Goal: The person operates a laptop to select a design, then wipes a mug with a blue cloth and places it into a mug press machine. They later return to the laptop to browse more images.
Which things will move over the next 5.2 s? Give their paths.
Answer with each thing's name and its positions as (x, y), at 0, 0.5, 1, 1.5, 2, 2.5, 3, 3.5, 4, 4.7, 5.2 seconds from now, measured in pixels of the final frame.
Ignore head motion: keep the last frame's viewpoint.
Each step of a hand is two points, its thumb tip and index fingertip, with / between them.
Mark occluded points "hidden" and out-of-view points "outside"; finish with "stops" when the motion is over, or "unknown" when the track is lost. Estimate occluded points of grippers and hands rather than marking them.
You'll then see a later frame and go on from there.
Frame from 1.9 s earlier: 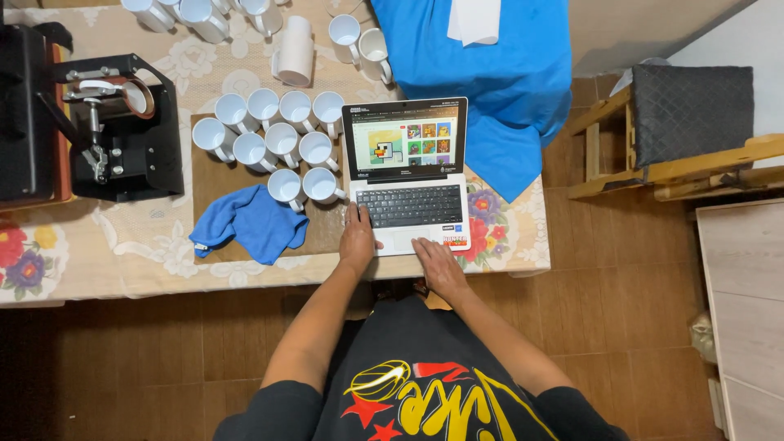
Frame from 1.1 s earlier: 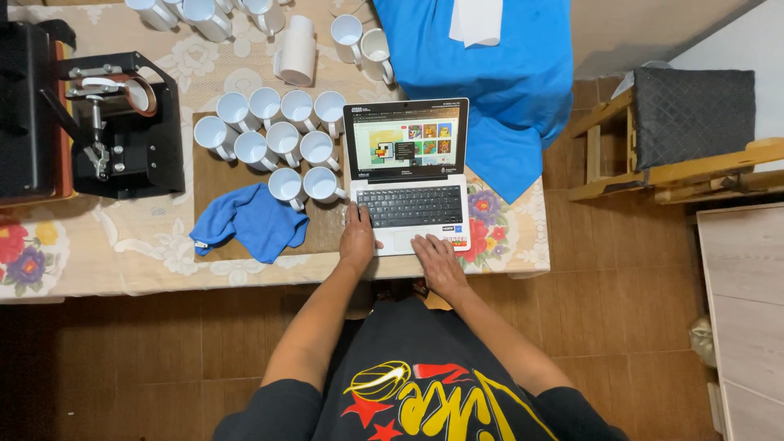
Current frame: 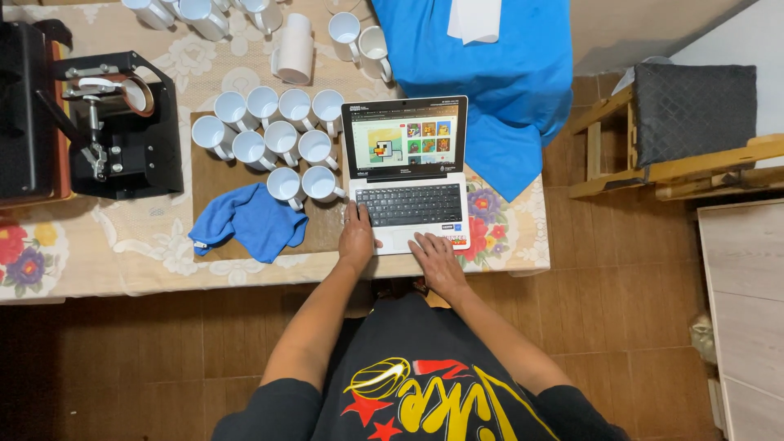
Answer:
left hand: (381, 247)/(361, 206) (380, 247)/(361, 206) (405, 237)/(381, 209) (406, 231)/(386, 213) (413, 220)/(395, 202) (396, 224)/(379, 207) (398, 229)/(378, 213) (396, 233)/(376, 216) (393, 212)/(371, 196) (390, 217)/(370, 200) (393, 229)/(373, 212)
right hand: (427, 260)/(408, 242) (424, 256)/(407, 241) (424, 263)/(420, 222) (425, 259)/(423, 209) (425, 259)/(418, 207) (424, 253)/(437, 200) (418, 254)/(410, 232) (417, 251)/(409, 235) stops

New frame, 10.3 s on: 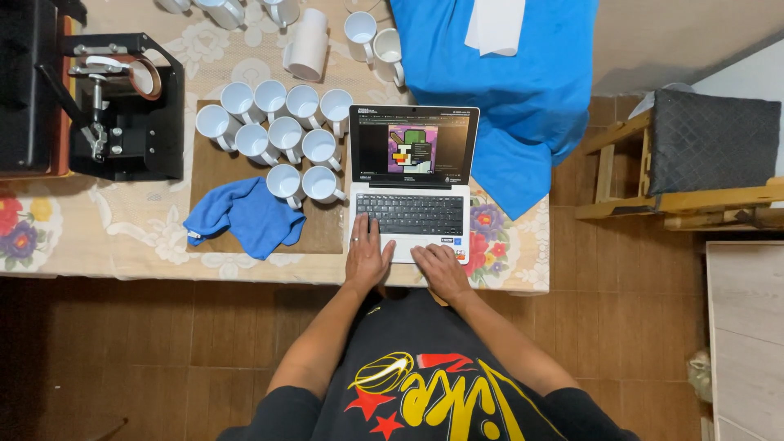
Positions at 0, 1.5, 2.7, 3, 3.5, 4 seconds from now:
left hand: (394, 240)/(375, 220) (403, 238)/(388, 220) (412, 229)/(399, 210) (401, 225)/(399, 208) (399, 224)/(390, 204) (393, 232)/(378, 214)
right hand: (418, 263)/(409, 249) (422, 263)/(420, 232) (417, 267)/(424, 218) (416, 268)/(420, 216) (416, 265)/(434, 212) (416, 266)/(434, 220)

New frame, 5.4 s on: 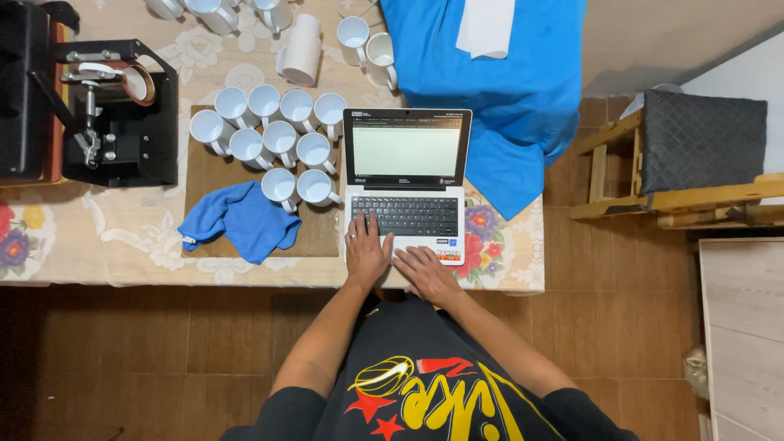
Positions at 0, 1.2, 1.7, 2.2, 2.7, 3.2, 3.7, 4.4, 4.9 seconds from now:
left hand: (391, 233)/(373, 215) (383, 254)/(353, 226) (382, 260)/(352, 220) stops
right hand: (403, 291)/(390, 258) (409, 264)/(400, 253) (402, 274)/(394, 253) (400, 280)/(404, 246) stops

